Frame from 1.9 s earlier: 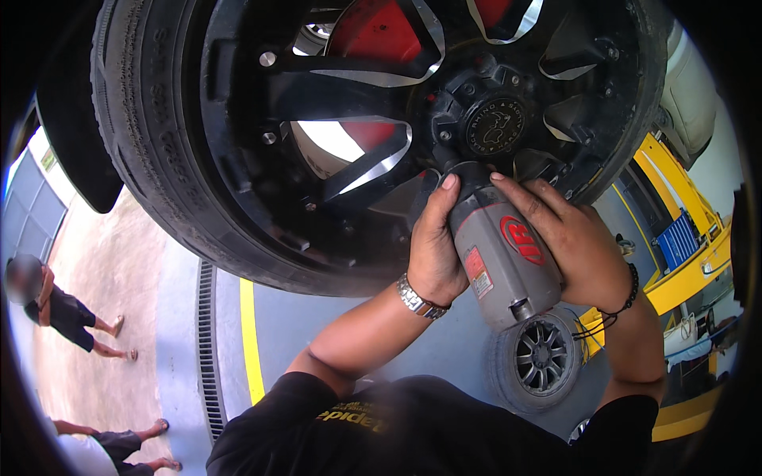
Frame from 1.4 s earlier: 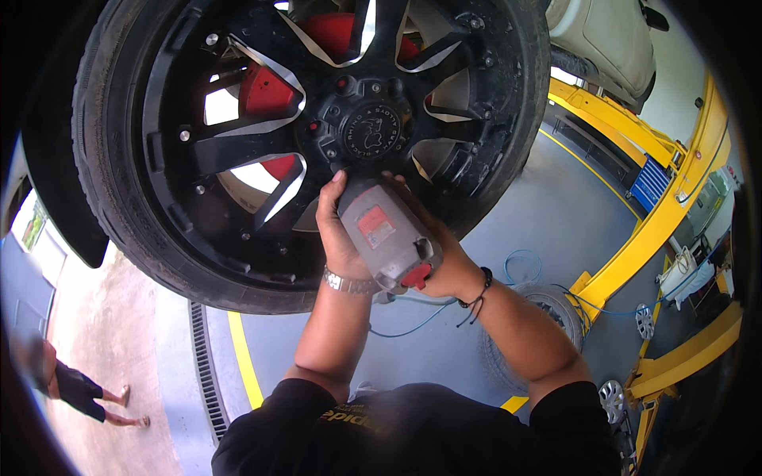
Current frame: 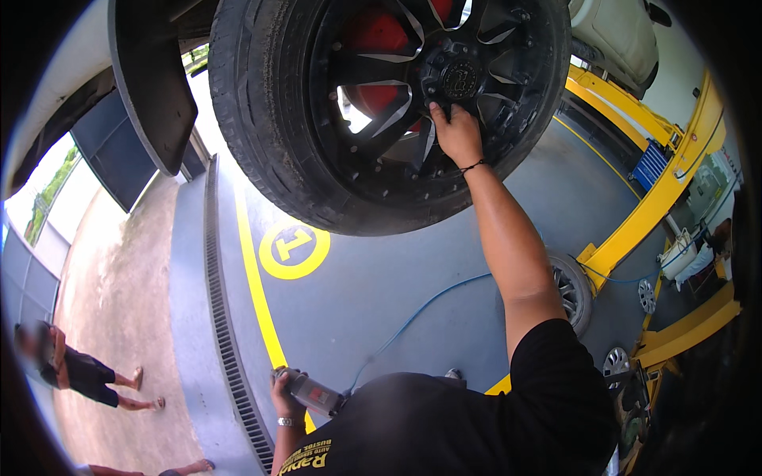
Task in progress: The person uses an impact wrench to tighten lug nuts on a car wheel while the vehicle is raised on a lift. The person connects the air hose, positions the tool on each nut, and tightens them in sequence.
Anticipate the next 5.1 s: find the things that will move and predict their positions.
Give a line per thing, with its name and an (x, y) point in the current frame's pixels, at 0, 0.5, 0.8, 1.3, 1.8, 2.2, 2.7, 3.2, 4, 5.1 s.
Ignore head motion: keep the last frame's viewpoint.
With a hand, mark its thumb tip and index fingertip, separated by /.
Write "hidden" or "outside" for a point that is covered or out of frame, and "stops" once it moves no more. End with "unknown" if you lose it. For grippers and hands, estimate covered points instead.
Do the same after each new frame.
grey and red impact wrench: (312, 394) (280, 396) (268, 367) (204, 332) (156, 262) (158, 214) (169, 170) (186, 136) (227, 98) (280, 77)
long dark socket: (441, 111) (435, 286) (280, 312) (186, 326) (148, 257) (162, 203) (171, 158) (191, 124) (233, 88) (291, 69)
blue air hose: (417, 312) (356, 332) (284, 303) (231, 274) (191, 214) (174, 182) hidden hidden (227, 98) (295, 65)
left hand: (285, 375)/(285, 367) (251, 384)/(250, 370) (249, 358)/(243, 330) (194, 328)/(189, 336) (159, 260)/(149, 263) (162, 213)/(162, 205) (170, 167)/(172, 163) (188, 134)/(193, 129) (228, 97)/(237, 94) (280, 75)/(287, 77)
right hand: (434, 106)/(450, 117) (460, 280)/(450, 299) (297, 318)/(295, 332) (185, 327)/(190, 330) (151, 258)/(154, 263) (162, 206)/(162, 214) (171, 166)/(176, 157) (191, 129)/(195, 123) (231, 90)/(236, 86) (291, 70)/(296, 69)

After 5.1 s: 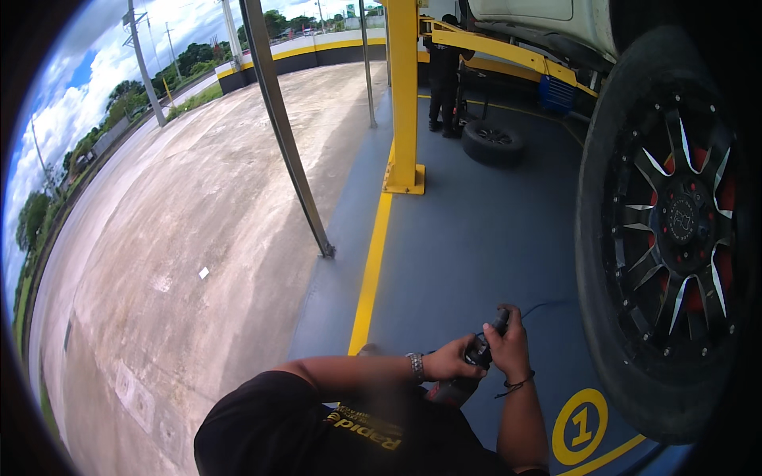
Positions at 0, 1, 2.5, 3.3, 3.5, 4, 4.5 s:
grey and red impact wrench: (462, 375) (449, 323) (446, 301) (552, 333) (555, 334) (584, 328) (637, 293)
long dark socket: (499, 322) (502, 316) (523, 278) (599, 279) (615, 279) (648, 278) hidden
blue air hose: (542, 305) (500, 260) (502, 225) (571, 280) (580, 287) (587, 245) (601, 272)
left hand: (482, 373)/(482, 353) (459, 335)/(503, 305) (477, 291)/(530, 274) (578, 309)/(573, 328) (581, 312)/(575, 331) (640, 279)/(644, 301) (675, 253)/(675, 282)
right hand: (487, 325)/(503, 307) (495, 306)/(519, 306) (517, 294)/(546, 285) (529, 336)/(533, 350) (533, 339)/(535, 356) (559, 321)/(577, 328) (607, 295)/(630, 299)

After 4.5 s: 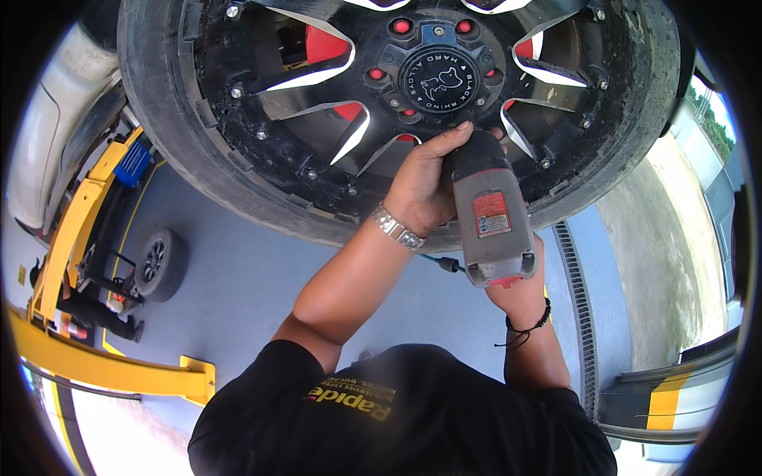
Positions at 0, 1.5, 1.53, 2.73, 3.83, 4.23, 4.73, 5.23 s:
grey and red impact wrench: (491, 212) (512, 212) (509, 213) (501, 199) (499, 106) (514, 97) (523, 99) (508, 99)
blue air hose: (441, 262) (432, 277) (431, 278) (469, 276) (419, 281) (455, 266) (476, 258) (474, 246)
left hand: (466, 122)/(492, 136) (324, 244)/(345, 223) (321, 244)/(342, 221) (469, 127)/(497, 130) (395, 21)/(448, 40) (389, 39)/(494, 40) (397, 36)/(499, 35) (381, 37)/(476, 27)
right hand: (469, 255)/(483, 217) (478, 248)/(486, 214) (476, 249)/(487, 211) (478, 239)/(499, 166) (483, 186)/(486, 149) (507, 163)/(489, 129) (537, 184)/(519, 151) (539, 199)/(530, 125)

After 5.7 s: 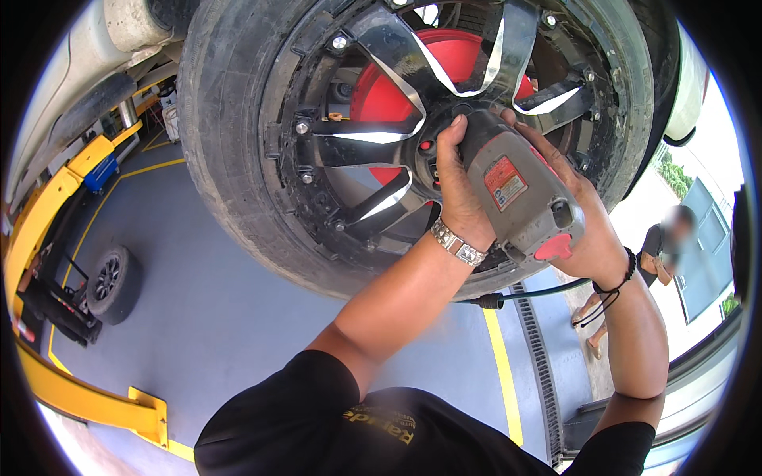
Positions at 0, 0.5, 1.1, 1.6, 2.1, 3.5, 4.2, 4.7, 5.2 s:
grey and red impact wrench: (518, 188) (558, 307) (560, 249) (569, 233) (542, 236) (552, 226) (526, 329) (472, 283) (495, 233)
long dark socket: hidden (522, 198) (520, 175) (519, 169) hidden hidden (482, 228) (460, 192) (433, 155)
blue air hose: (524, 295) (514, 341) (512, 329) (541, 307) (517, 291) hidden (475, 366) (417, 335) (430, 338)
left hand: (441, 116)/(500, 116) (537, 221)/(557, 226) (530, 179)/(546, 190) (525, 170)/(546, 179) (502, 183)/(524, 182) (512, 169)/(544, 164) (504, 260)/(515, 260) (451, 196)/(456, 217) (429, 166)/(479, 158)
right hand: (522, 234)/(527, 128) (546, 305)/(571, 252) (536, 280)/(538, 265) (547, 277)/(559, 207) (539, 274)/(557, 195) (552, 259)/(560, 177) (512, 342)/(531, 289) (436, 322)/(452, 264) (474, 279)/(475, 261)

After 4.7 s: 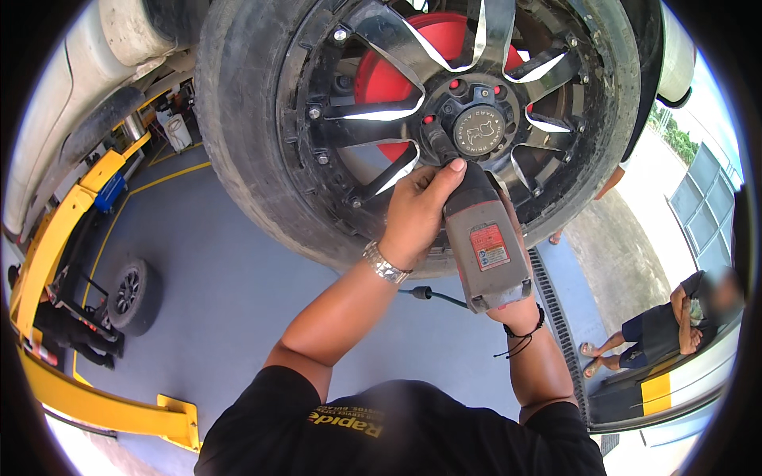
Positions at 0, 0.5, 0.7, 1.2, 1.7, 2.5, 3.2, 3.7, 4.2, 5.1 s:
grey and red impact wrench: (485, 242) (501, 193) (495, 189) (494, 194) (508, 187) (519, 238) (556, 150) (560, 149) (561, 144) (481, 248)
long dark socket: (463, 159) (434, 127) (431, 127) (435, 130) (444, 135) (461, 146) hidden hidden hidden (456, 170)
blue air hose: (438, 295) (451, 298) (459, 293) (476, 271) (289, 250) (485, 291) (550, 259) (563, 229) (570, 240) (447, 305)
left hand: (456, 162)/(464, 182) (433, 136)/(478, 126) (430, 145)/(465, 136) (424, 136)/(490, 134) (438, 136)/(490, 138) (462, 159)/(512, 166) (501, 108)/(519, 113) (496, 102)/(553, 101) (502, 96)/(560, 103) (455, 176)/(483, 189)
right hand: (455, 282)/(465, 225) (487, 240)/(486, 223) (483, 233)/(486, 202) (491, 246)/(499, 179) (526, 233)/(517, 209) (503, 272)/(523, 199) (554, 186)/(552, 121) (565, 187)/(552, 118) (564, 184)/(552, 112) (462, 275)/(493, 208)

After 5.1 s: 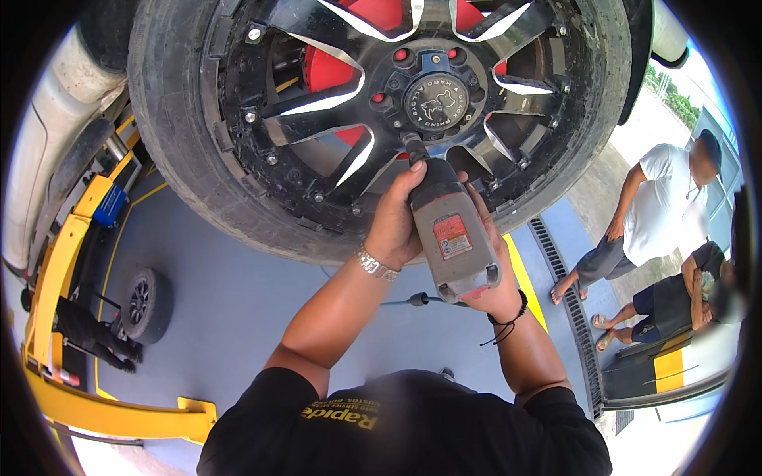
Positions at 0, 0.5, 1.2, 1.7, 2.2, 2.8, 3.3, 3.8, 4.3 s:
grey and red impact wrench: (452, 234) (442, 221) (448, 214) (461, 207) (460, 205) (458, 271) (499, 345) (517, 340) (479, 369)
long dark socket: (416, 150) (412, 145) (407, 139) (406, 141) (406, 142) (415, 150) (414, 149) (476, 306) (422, 320)
blue air hose: (417, 300) hidden hidden hidden (443, 253) (431, 317) (424, 347) (406, 299) (386, 290)
left hand: (414, 157)/(453, 167) (386, 165)/(450, 155) (391, 155)/(453, 150) (407, 151)/(454, 154) (406, 149)/(454, 154) (417, 200)/(461, 206) (394, 127)/(423, 144) (462, 307)/(469, 306) (419, 317)/(418, 312)
right hand: (434, 266)/(463, 189) (466, 247)/(454, 157) (462, 246)/(456, 151) (464, 248)/(466, 151) (465, 247)/(464, 149) (454, 295)/(478, 217) (494, 364)/(505, 330) (510, 365)/(512, 347) (485, 373)/(477, 336)

